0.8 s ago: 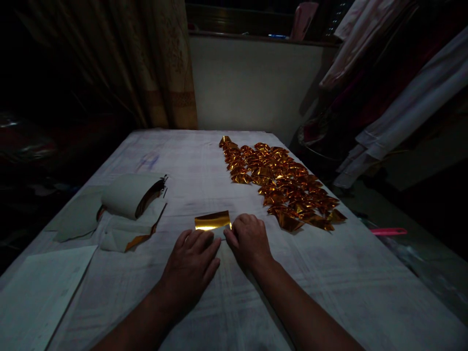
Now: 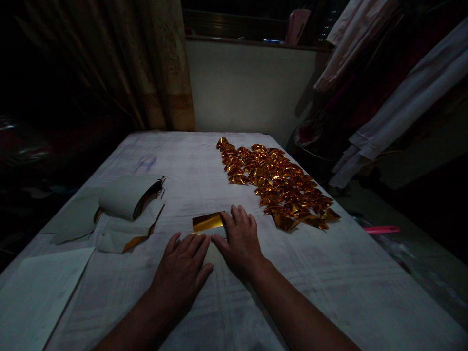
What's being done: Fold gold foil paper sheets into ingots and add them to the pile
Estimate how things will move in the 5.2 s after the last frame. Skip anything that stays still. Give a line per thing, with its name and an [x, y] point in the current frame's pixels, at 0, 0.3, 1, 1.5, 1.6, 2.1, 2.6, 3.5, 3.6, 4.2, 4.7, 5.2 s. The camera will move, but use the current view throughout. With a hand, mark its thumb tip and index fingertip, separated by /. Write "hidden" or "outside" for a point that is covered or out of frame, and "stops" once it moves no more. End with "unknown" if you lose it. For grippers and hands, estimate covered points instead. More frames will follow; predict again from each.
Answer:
gold foil paper sheet: [209, 226] [211, 227] [211, 227] [210, 227] [211, 228] [210, 222] [210, 209] [217, 217] [218, 217] [213, 219] [209, 213] [209, 213]
left hand: [210, 260]/[212, 240] [207, 264]/[205, 243] [209, 269]/[210, 242] [201, 247]/[193, 237] [200, 246]/[194, 229] [195, 237]/[199, 231] [198, 202]/[193, 189] [214, 228]/[216, 214] [213, 226]/[216, 216] [203, 221]/[204, 222] [218, 239]/[222, 219] [221, 245]/[221, 219]
right hand: [215, 234]/[222, 213] [230, 231]/[235, 212] [231, 230]/[233, 211] [225, 237]/[222, 222] [225, 239]/[223, 224] [229, 233]/[222, 231] [222, 200]/[222, 194] [229, 221]/[221, 216] [227, 221]/[221, 218] [223, 216]/[221, 219] [220, 210]/[224, 215] [221, 209]/[223, 213]

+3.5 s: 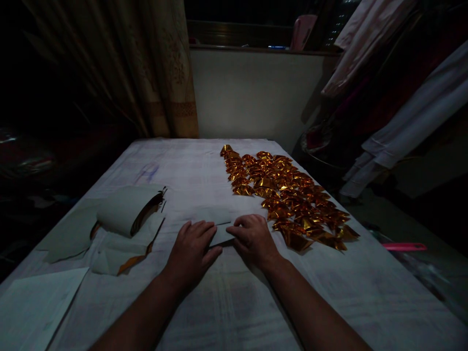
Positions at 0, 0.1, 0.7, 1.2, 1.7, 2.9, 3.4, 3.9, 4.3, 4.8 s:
gold foil paper sheet: [221, 233] [221, 233] [216, 235] [212, 228] [212, 228] [211, 228] [214, 229] [214, 229] [210, 231] [216, 229]
left hand: [217, 245]/[219, 229] [216, 243]/[219, 232] [205, 238]/[206, 239] [221, 259]/[226, 236] [225, 265]/[225, 235] [224, 264]/[223, 236] [216, 258]/[221, 237] [205, 251]/[206, 248] [202, 246]/[200, 253] [201, 249]/[200, 252]
right hand: [233, 237]/[225, 231] [232, 238]/[225, 233] [227, 231]/[225, 234] [224, 224]/[228, 229] [225, 223]/[227, 227] [227, 232]/[221, 229] [222, 230]/[225, 230] [232, 227]/[227, 227] [223, 233]/[217, 225] [211, 260]/[211, 232]

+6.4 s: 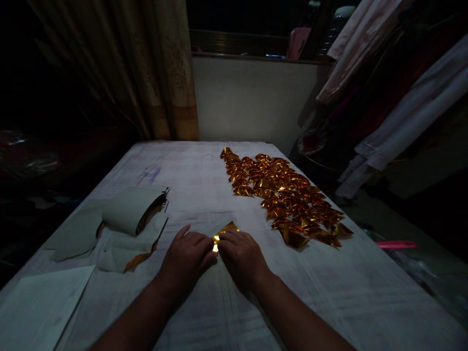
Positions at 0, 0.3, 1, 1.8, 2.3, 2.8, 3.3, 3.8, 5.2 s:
right hand: [218, 248]/[215, 246] [218, 252]/[214, 247] [218, 248]/[215, 246] [220, 242]/[222, 246] [220, 242]/[222, 244] [222, 243]/[223, 244] [222, 244]/[223, 245] [228, 244]/[223, 245] [231, 241]/[224, 236]

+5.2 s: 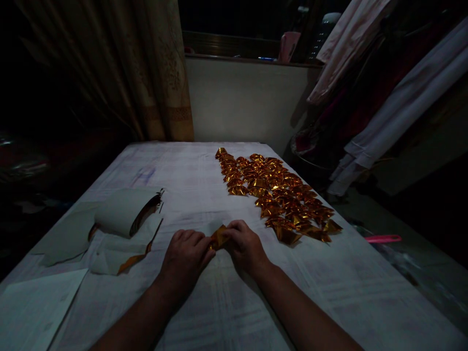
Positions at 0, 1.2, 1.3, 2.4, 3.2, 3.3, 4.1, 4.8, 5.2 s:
left hand: [212, 248]/[211, 245] [214, 261]/[222, 245] [214, 260]/[222, 243] [214, 260]/[225, 245] [208, 266]/[223, 250] [210, 266]/[222, 250] [211, 265]/[223, 249] [212, 265]/[223, 247] [209, 263]/[223, 249]
right hand: [226, 240]/[219, 235] [228, 245]/[229, 249] [228, 245]/[229, 249] [231, 242]/[230, 246] [230, 243]/[230, 248] [230, 243]/[230, 248] [229, 244]/[229, 245] [230, 241]/[228, 241] [232, 240]/[227, 241]

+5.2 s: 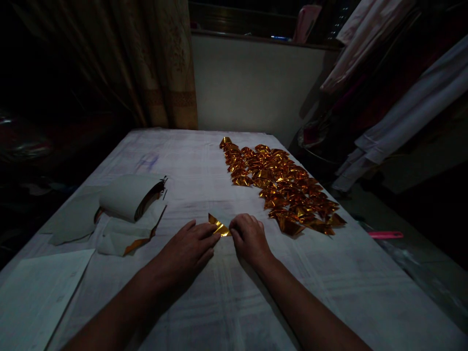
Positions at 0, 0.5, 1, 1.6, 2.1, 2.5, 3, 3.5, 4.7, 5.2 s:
left hand: [211, 249]/[226, 236] [210, 247]/[226, 235] [208, 232]/[216, 227] [206, 232]/[215, 223] [212, 236]/[213, 229] [215, 234]/[212, 230] [215, 234]/[212, 231] [213, 233]/[213, 235] [212, 231]/[211, 230] [210, 232]/[208, 231]
right hand: [235, 229]/[230, 229] [226, 237]/[219, 230] [225, 239]/[221, 228] [223, 239]/[223, 232] [224, 244]/[223, 231] [232, 236]/[231, 233] [227, 235]/[226, 232] [229, 233]/[227, 234] [230, 228]/[233, 230] [233, 227]/[229, 226]

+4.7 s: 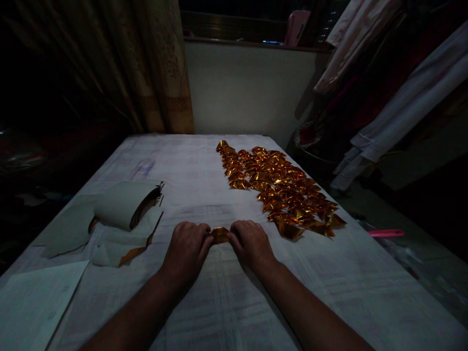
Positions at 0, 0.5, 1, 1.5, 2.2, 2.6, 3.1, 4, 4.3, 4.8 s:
gold foil paper sheet: [220, 235] [219, 235] [216, 236] [218, 236] [219, 234] [217, 235] [217, 234] [218, 235] [216, 236] [215, 227]
left hand: [210, 237]/[209, 236] [207, 238]/[206, 237] [206, 238]/[205, 239] [201, 240]/[204, 239] [213, 257]/[212, 232] [209, 257]/[209, 232] [209, 257]/[208, 233] [209, 258]/[209, 233] [209, 258]/[208, 232] [217, 253]/[217, 228]
right hand: [229, 233]/[231, 235] [231, 232]/[227, 231] [216, 255]/[217, 229] [224, 255]/[226, 227] [225, 254]/[225, 227] unknown

